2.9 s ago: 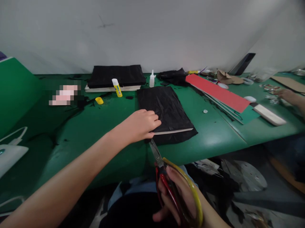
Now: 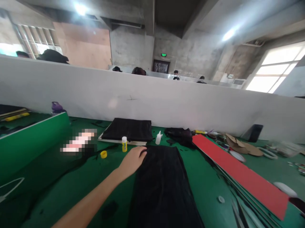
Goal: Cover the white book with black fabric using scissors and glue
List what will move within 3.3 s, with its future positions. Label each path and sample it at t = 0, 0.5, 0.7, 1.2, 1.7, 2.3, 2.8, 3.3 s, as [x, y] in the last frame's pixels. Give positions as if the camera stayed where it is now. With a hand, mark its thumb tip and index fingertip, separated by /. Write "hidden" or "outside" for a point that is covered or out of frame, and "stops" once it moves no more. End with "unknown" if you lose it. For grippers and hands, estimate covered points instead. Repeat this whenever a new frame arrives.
scissors with red and yellow handles: hidden hidden hidden [188, 149] [180, 148] [175, 147] [194, 163] [195, 165]
left hand: [146, 152]/[148, 150] [159, 150]/[158, 145] [161, 152]/[158, 146] [165, 153]/[162, 144] [168, 155]/[164, 145] [168, 155]/[164, 146] [149, 148]/[151, 145] [151, 154]/[151, 147]

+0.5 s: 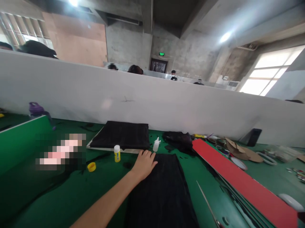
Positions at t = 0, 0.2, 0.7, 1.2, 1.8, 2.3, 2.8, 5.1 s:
scissors with red and yellow handles: hidden hidden [191, 160] [180, 156] [175, 155] [196, 174] stops
left hand: [157, 160]/[156, 154] [159, 162]/[156, 154] [164, 164]/[160, 153] [168, 165]/[163, 153] [168, 166]/[163, 154] [146, 158]/[148, 154] [149, 165]/[148, 156] [158, 173]/[156, 158]

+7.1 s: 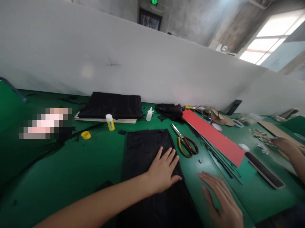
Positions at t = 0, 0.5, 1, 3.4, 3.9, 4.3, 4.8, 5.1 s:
scissors with red and yellow handles: [182, 137] [181, 139] [186, 132] hidden hidden hidden [144, 121] [144, 120]
left hand: [185, 178]/[180, 156] [168, 154]/[168, 145] [129, 133]/[129, 134] [133, 133]/[132, 132] [135, 133]/[135, 132] [133, 135]/[133, 133] [129, 132]/[131, 134] [129, 131]/[130, 134]
right hand: [204, 189]/[199, 178] [185, 146]/[186, 144] [189, 135]/[191, 133] unknown

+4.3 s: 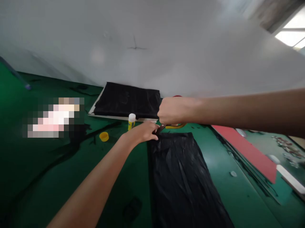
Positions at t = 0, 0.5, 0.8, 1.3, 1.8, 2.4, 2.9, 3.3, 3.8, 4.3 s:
scissors with red and yellow handles: hidden [171, 122] [172, 121] [193, 119] [246, 188] [253, 189] stops
white book wrapped in black fabric: [182, 179] [182, 179] [182, 179] [182, 179] [182, 179] [182, 179] [182, 179] [182, 179] [198, 204] [199, 220]
left hand: [158, 138]/[157, 135] [152, 133]/[153, 135] [153, 133]/[153, 135] [154, 127]/[154, 130] [222, 200]/[232, 202] [223, 216]/[236, 219] [223, 214]/[239, 220] [223, 211]/[240, 221] [234, 218]/outside outside

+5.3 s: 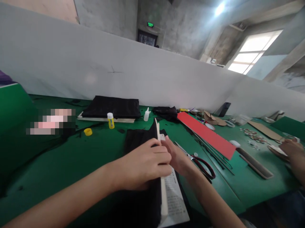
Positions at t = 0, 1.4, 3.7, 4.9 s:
white book wrapped in black fabric: [153, 178] [148, 170] [148, 172] [150, 173]
small white glue bottle with nozzle: [147, 115] [147, 115] [172, 114] [203, 196]
left hand: [157, 172]/[166, 176] [152, 210]/[152, 182] [144, 190]/[149, 184] [148, 187]/[148, 171]
right hand: [166, 135]/[153, 143] [171, 136]/[168, 127] [169, 116]/[170, 112] [196, 192]/[196, 186]

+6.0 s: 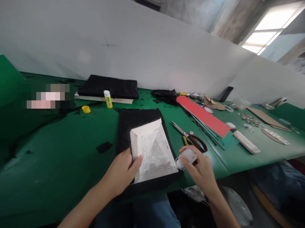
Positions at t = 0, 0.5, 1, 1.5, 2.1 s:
white book wrapped in black fabric: [146, 148] [145, 148] [142, 144] [142, 142] [145, 140]
small white glue bottle with nozzle: [186, 158] [173, 139] [172, 130] [182, 142] [177, 146]
left hand: [143, 154]/[143, 152] [141, 153]/[140, 155] [137, 145]/[137, 146] [140, 144]/[141, 134] [143, 145]/[142, 131]
right hand: [181, 155]/[181, 155] [182, 135]/[175, 142] [174, 126]/[171, 132] [179, 140]/[178, 140] [169, 145]/[179, 147]

